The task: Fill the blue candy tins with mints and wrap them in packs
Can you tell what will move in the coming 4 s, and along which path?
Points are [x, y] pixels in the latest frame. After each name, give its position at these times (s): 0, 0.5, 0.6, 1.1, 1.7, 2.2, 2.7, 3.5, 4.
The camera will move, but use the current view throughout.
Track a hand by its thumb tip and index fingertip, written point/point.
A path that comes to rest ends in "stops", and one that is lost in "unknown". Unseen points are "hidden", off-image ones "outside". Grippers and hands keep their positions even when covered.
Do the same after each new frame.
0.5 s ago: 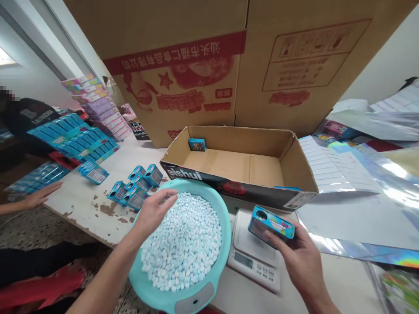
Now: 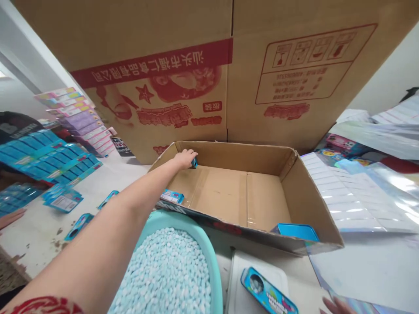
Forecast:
blue candy tin: [193, 161] [209, 163] [228, 186] outside outside [162, 303] [160, 299] [165, 304] [168, 305]
left hand: [190, 165]/[197, 155] [202, 168]/[207, 158] [208, 178]/[217, 168] [202, 250]/[200, 240] [168, 300]/[167, 297] [126, 267]/[128, 267] [131, 261]/[131, 267] [138, 272]/[137, 278] [148, 272]/[147, 286]

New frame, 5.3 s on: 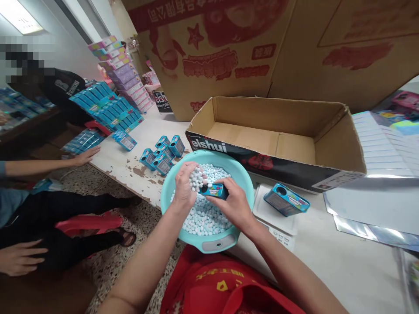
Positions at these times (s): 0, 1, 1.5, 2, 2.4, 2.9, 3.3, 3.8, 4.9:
blue candy tin: [287, 201] [287, 201] [287, 201] [287, 201] [287, 201] [287, 201] [284, 207] [253, 208] [291, 205]
blue candy tin: [213, 190] [215, 190] [218, 191] [260, 211] [378, 260] [367, 256] stops
left hand: [196, 164]/[195, 168] [201, 154]/[200, 167] [205, 156]/[201, 168] [208, 180]/[205, 182] [217, 202]/[214, 202] [204, 176]/[205, 182] [215, 178]/[216, 186] [239, 159]/[237, 176] [233, 212]/[232, 210]
right hand: [209, 195]/[214, 186] [208, 196]/[215, 186] [210, 195]/[217, 185] [256, 218]/[266, 202] [373, 254]/[408, 262] [318, 235]/[357, 233] [279, 208]/[290, 200] [245, 212]/[250, 203] [291, 212]/[305, 202]

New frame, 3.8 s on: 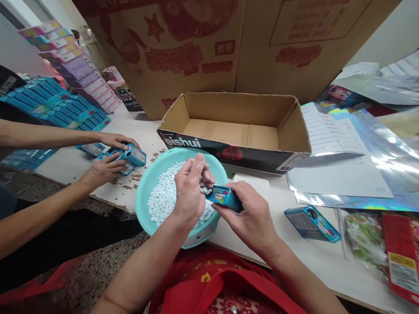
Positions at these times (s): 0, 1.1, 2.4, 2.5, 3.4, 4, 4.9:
blue candy tin: [224, 197] [260, 190] [260, 191] [260, 190] [246, 186] [261, 189] [260, 191]
left hand: [204, 152]/[206, 169] [212, 204]/[211, 203] [212, 203]/[212, 203] [211, 201]/[212, 202] [209, 180]/[213, 183] [215, 206]/[218, 203] [215, 204]/[216, 197]
right hand: [217, 202]/[221, 192] [260, 196]/[271, 185] [263, 204]/[279, 192] [260, 198]/[272, 187] [250, 193]/[253, 181] [269, 202]/[280, 188] [261, 201]/[270, 192]

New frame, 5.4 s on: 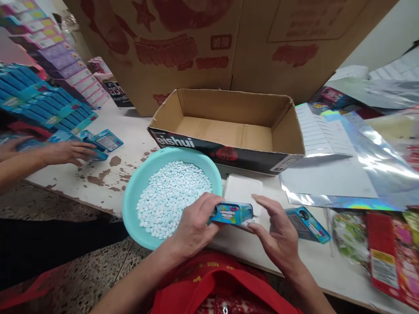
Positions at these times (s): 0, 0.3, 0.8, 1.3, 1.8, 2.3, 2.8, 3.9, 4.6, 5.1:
blue candy tin: [230, 214] [221, 204] [194, 191] [195, 190] [194, 193] [248, 215] [269, 223] [256, 203] [189, 150] [140, 150]
blue candy tin: [308, 225] [308, 225] [253, 190] [251, 189] [251, 189] [251, 189] [251, 189] [257, 186] [176, 137] [124, 142]
left hand: [217, 215]/[224, 203] [218, 209]/[216, 197] [196, 196]/[186, 185] [198, 195]/[190, 182] [196, 198]/[188, 186] [216, 199]/[216, 186] [193, 193]/[192, 195] [246, 188]/[263, 180] [176, 157]/[165, 117] unknown
right hand: [251, 217]/[259, 199] [297, 217]/[324, 211] [250, 192]/[257, 184] [285, 199]/[293, 188] [277, 199]/[283, 189] [242, 229]/[247, 212] [261, 228]/[267, 219] [253, 209]/[264, 194] unknown

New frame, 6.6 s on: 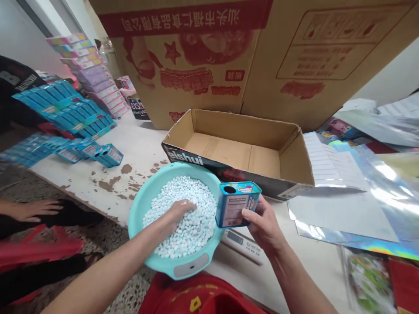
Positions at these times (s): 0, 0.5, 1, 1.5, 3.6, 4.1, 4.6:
blue candy tin: [238, 204] [199, 209] [197, 207] [197, 206] [211, 200] [205, 202] [193, 210]
left hand: [199, 204]/[194, 204] [179, 175]/[178, 181] [184, 175]/[180, 179] [187, 177]/[182, 179] [193, 182]/[189, 179] [190, 202]/[185, 205] [174, 176]/[171, 184]
right hand: [239, 207]/[236, 193] [191, 214]/[198, 202] [189, 215]/[195, 202] [188, 214]/[195, 201] [204, 210]/[212, 197] [199, 207]/[206, 196] [186, 215]/[190, 205]

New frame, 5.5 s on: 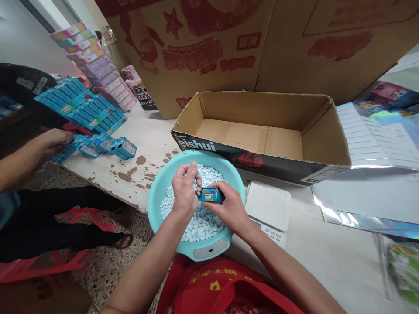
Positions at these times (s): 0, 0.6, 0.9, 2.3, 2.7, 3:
blue candy tin: [211, 195] [207, 195] [209, 195] [280, 203] [275, 203] [275, 203]
left hand: [195, 160]/[193, 171] [188, 160]/[188, 172] [183, 158]/[179, 170] [200, 130]/[201, 129] [204, 148]/[206, 141] [205, 144]/[206, 138]
right hand: [203, 200]/[208, 189] [201, 203]/[206, 190] [203, 203]/[210, 189] [280, 201]/[286, 194] unknown

